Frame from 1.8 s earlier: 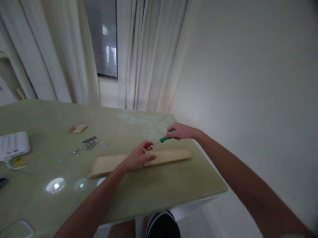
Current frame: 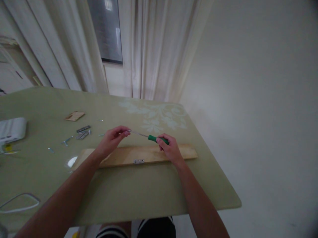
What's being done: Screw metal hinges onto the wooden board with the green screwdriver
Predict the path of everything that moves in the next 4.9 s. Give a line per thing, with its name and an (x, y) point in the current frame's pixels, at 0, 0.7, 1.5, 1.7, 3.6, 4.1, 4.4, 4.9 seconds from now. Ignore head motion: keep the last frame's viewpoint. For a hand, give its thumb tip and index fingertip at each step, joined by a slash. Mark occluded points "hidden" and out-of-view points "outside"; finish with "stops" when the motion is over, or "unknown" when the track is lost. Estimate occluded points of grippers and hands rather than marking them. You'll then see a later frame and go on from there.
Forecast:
green-handled screwdriver: (152, 138) (153, 140) (154, 143) (150, 144) (108, 116) (98, 123) (97, 117) (139, 161)
long wooden board: (137, 155) (137, 155) (139, 154) (138, 154) hidden (148, 162) (148, 164) (143, 156)
small wooden block: (75, 116) (75, 116) (75, 116) (75, 116) (75, 116) (89, 126) (101, 134) (131, 156)
small silver screw: (129, 131) (131, 135) (148, 157) (146, 159) hidden hidden hidden hidden
left hand: (130, 133)/(130, 132) (129, 134)/(132, 135) (148, 159)/(149, 159) (147, 160)/(147, 160) unknown
right hand: (157, 139)/(157, 142) (158, 141)/(159, 143) (148, 137)/(156, 136) (144, 138)/(153, 136) (81, 119)/(75, 119) (65, 121)/(70, 119) (67, 124)/(74, 116) (115, 177)/(130, 148)

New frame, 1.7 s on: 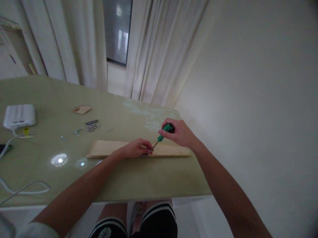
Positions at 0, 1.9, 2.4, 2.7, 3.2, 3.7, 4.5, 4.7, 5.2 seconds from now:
green-handled screwdriver: (161, 137) (116, 113) (102, 119) (103, 113) (154, 148) (174, 173) (198, 184) (197, 179) (192, 174)
long wooden board: (141, 149) hidden (146, 159) (146, 160) (143, 152) (140, 142) (143, 158) (143, 157) (140, 155)
small wooden block: (82, 110) (82, 110) (100, 120) (113, 128) (144, 146) (143, 166) (143, 169) stops
right hand: (158, 131)/(163, 131) (92, 112)/(87, 112) (72, 113)/(77, 111) (75, 116)/(82, 109) (137, 158)/(145, 139) (138, 176)/(142, 161) (170, 169)/(167, 165) (170, 167)/(167, 165) (167, 165)/(165, 163)

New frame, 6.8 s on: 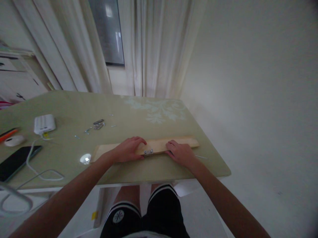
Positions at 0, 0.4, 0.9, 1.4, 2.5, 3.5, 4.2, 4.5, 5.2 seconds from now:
green-handled screwdriver: (198, 157) (194, 138) (160, 132) (156, 131) (153, 120) (150, 127) (151, 135) (158, 135) (156, 136)
left hand: (143, 157)/(146, 145) (140, 156)/(147, 144) (154, 152)/(153, 151) stops
right hand: (167, 151)/(167, 147) (183, 125)/(179, 129) (157, 116)/(157, 126) (155, 115)/(155, 124) (144, 110)/(148, 120) (141, 120)/(146, 125) (150, 132)/(151, 130) (151, 127)/(164, 128) (144, 130)/(159, 128)

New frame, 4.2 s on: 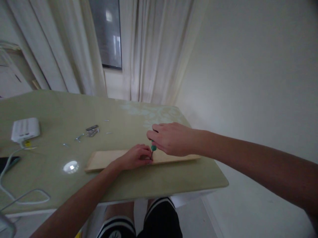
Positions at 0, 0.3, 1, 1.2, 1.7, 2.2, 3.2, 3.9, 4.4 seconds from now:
green-handled screwdriver: (154, 147) (160, 146) (158, 147) (151, 143) (151, 145) (153, 145) (158, 144) (153, 150) (157, 145)
long wooden board: (144, 157) (143, 159) (142, 159) (139, 159) (139, 159) (137, 159) (140, 158) stops
left hand: (154, 162)/(151, 163) (154, 162)/(149, 163) (153, 161)/(151, 162) (151, 160)/(150, 161) (151, 167)/(152, 159) (142, 167)/(150, 153) stops
right hand: (153, 143)/(154, 140) (154, 137)/(166, 138) (147, 141)/(161, 138) (149, 151)/(147, 145) (147, 147)/(146, 142) (146, 143)/(152, 140) (148, 136)/(161, 138) (149, 149)/(149, 147) (151, 137)/(160, 137)

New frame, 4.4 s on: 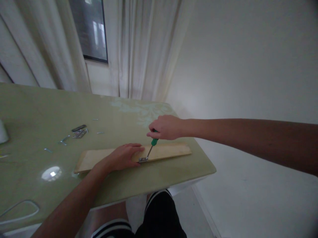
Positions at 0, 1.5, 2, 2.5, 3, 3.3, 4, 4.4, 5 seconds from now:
right hand: (149, 134)/(157, 133) (155, 144)/(159, 139) (150, 139)/(160, 138) (150, 136)/(161, 133) (155, 146)/(155, 138) (157, 146)/(152, 135) (153, 141)/(158, 134) stops

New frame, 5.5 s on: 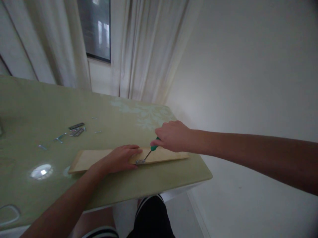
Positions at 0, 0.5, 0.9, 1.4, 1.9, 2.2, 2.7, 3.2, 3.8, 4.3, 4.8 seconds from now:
green-handled screwdriver: (154, 147) (156, 145) (158, 150) (152, 139) (151, 142) (154, 145) (156, 142) (151, 148) (155, 148) stops
right hand: (152, 144)/(159, 137) (154, 147)/(156, 139) (152, 143)/(158, 139) (150, 132)/(154, 130) (149, 136)/(152, 132) (152, 137)/(158, 134) (154, 133)/(162, 133) (149, 147)/(152, 138) (153, 145)/(158, 137) (158, 151)/(158, 142) (156, 151)/(152, 143)

